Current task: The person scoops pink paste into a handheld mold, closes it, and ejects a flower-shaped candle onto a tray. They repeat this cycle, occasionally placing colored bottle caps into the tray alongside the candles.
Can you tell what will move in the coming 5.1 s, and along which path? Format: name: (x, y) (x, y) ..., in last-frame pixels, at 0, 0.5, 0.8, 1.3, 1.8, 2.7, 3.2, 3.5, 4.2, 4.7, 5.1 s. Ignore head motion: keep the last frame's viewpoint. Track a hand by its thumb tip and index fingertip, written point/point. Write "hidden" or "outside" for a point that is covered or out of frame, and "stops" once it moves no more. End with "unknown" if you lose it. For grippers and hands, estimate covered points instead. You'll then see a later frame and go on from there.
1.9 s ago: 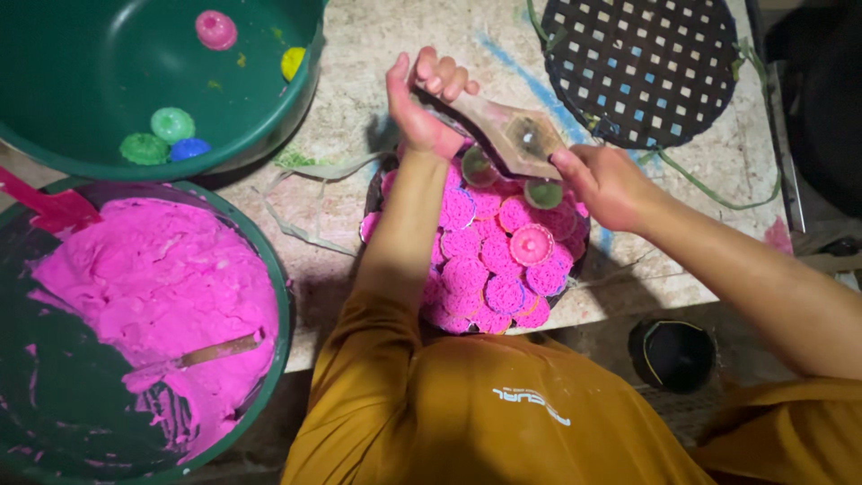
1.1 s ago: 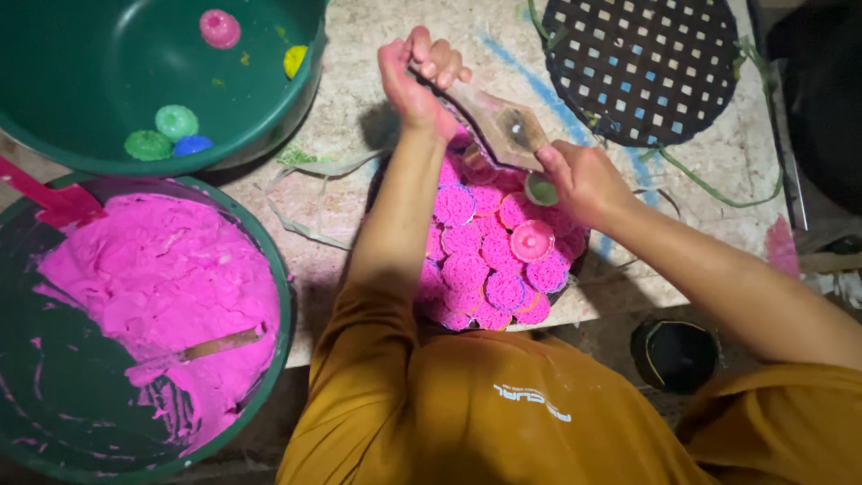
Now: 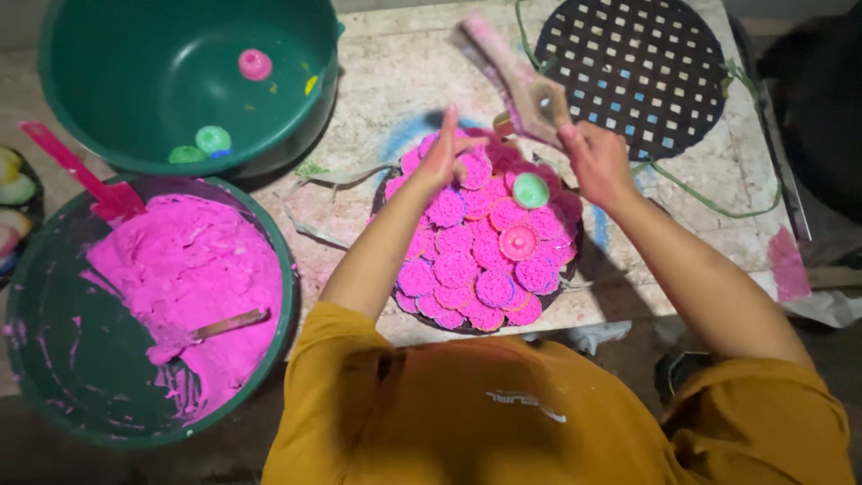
wooden hand press with brass nozzle: (535, 102) (465, 163) (514, 458) outside (86, 471) (28, 386) (125, 345) (104, 347) (28, 380) (2, 368) outside
wooden-handled spreading knife: (213, 330) (213, 330) (213, 330) (213, 330) (215, 336) (218, 347) (144, 332) (113, 365) (111, 329) (97, 317) (179, 303)
left hand: (450, 111)/(470, 128) (489, 208)/(496, 142) (502, 442)/(513, 413) outside (157, 470)/(136, 444) (65, 373)/(32, 365) (162, 348)/(118, 319) (128, 352)/(101, 330) (47, 381)/outside (46, 371)/(8, 357) (7, 358)/outside
right hand: (567, 127)/(573, 156) (552, 216)/(567, 187) (577, 458)/(568, 365) outside/(495, 466) (83, 352)/(8, 373) (244, 337)/(229, 341) (160, 338)/(156, 327) (161, 372)/(102, 352) (150, 344)/(124, 327) (146, 341)/(80, 331) (166, 332)/(140, 321)

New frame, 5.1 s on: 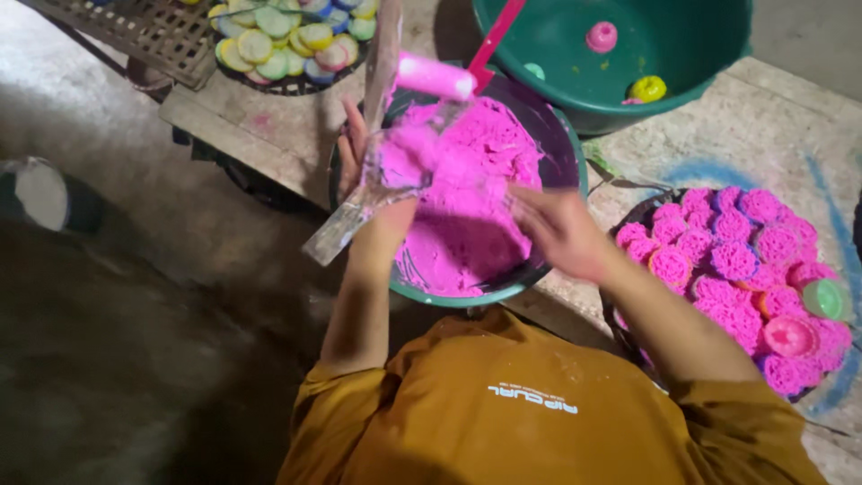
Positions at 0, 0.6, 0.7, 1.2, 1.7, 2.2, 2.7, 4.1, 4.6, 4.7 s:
wooden hand press with brass nozzle: (395, 135) (340, 84) (399, 108) (706, 329) (861, 435) outside outside outside outside outside
wooden-handled spreading knife: (496, 193) (479, 231) (467, 234) (410, 244) stops
round string-handled tray of pink flower molds: (727, 290) (727, 290) (727, 290) (727, 290) (727, 290) (727, 290) (727, 290) (779, 323) (822, 331) (807, 331)
left hand: (413, 150)/(382, 119) (382, 128)/(377, 118) (418, 164)/(428, 169) (667, 301)/(668, 285) (759, 420)/(827, 396) (561, 299)/(558, 275) (570, 222)/(570, 221) (728, 131)/(731, 142) outside/(856, 142) outside
right hand: (511, 212)/(496, 190) (504, 239)/(490, 190) (525, 213)/(525, 148) outside outside outside outside outside outside outside

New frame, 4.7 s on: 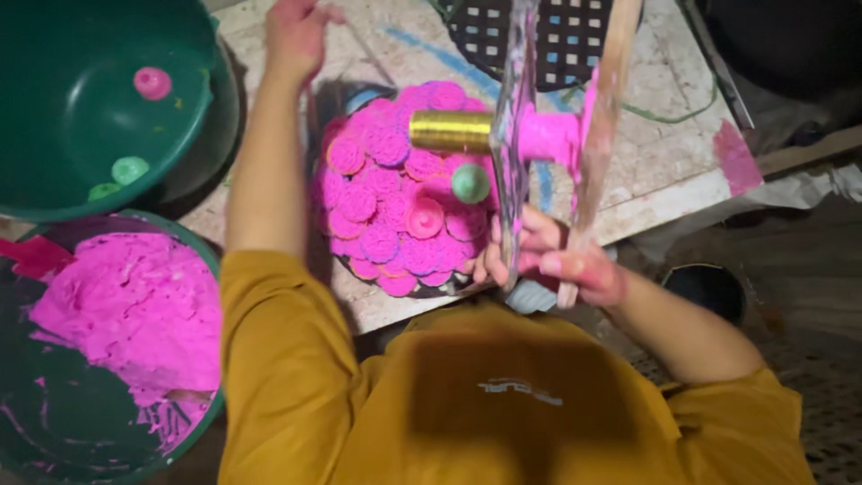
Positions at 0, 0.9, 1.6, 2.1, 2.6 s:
wooden hand press with brass nozzle: (541, 135) (742, 206) (526, 188) (502, 157) (509, 155)
left hand: (326, 14)/(332, 18) (465, 220)/(452, 174) (386, 109)/(431, 106) (364, 99)/(393, 100) (374, 91)/(407, 96)
right hand: (551, 267)/(497, 235) (664, 280)/(656, 249) (582, 187)/(557, 227) (544, 157)/(561, 209) (549, 158)/(565, 207)

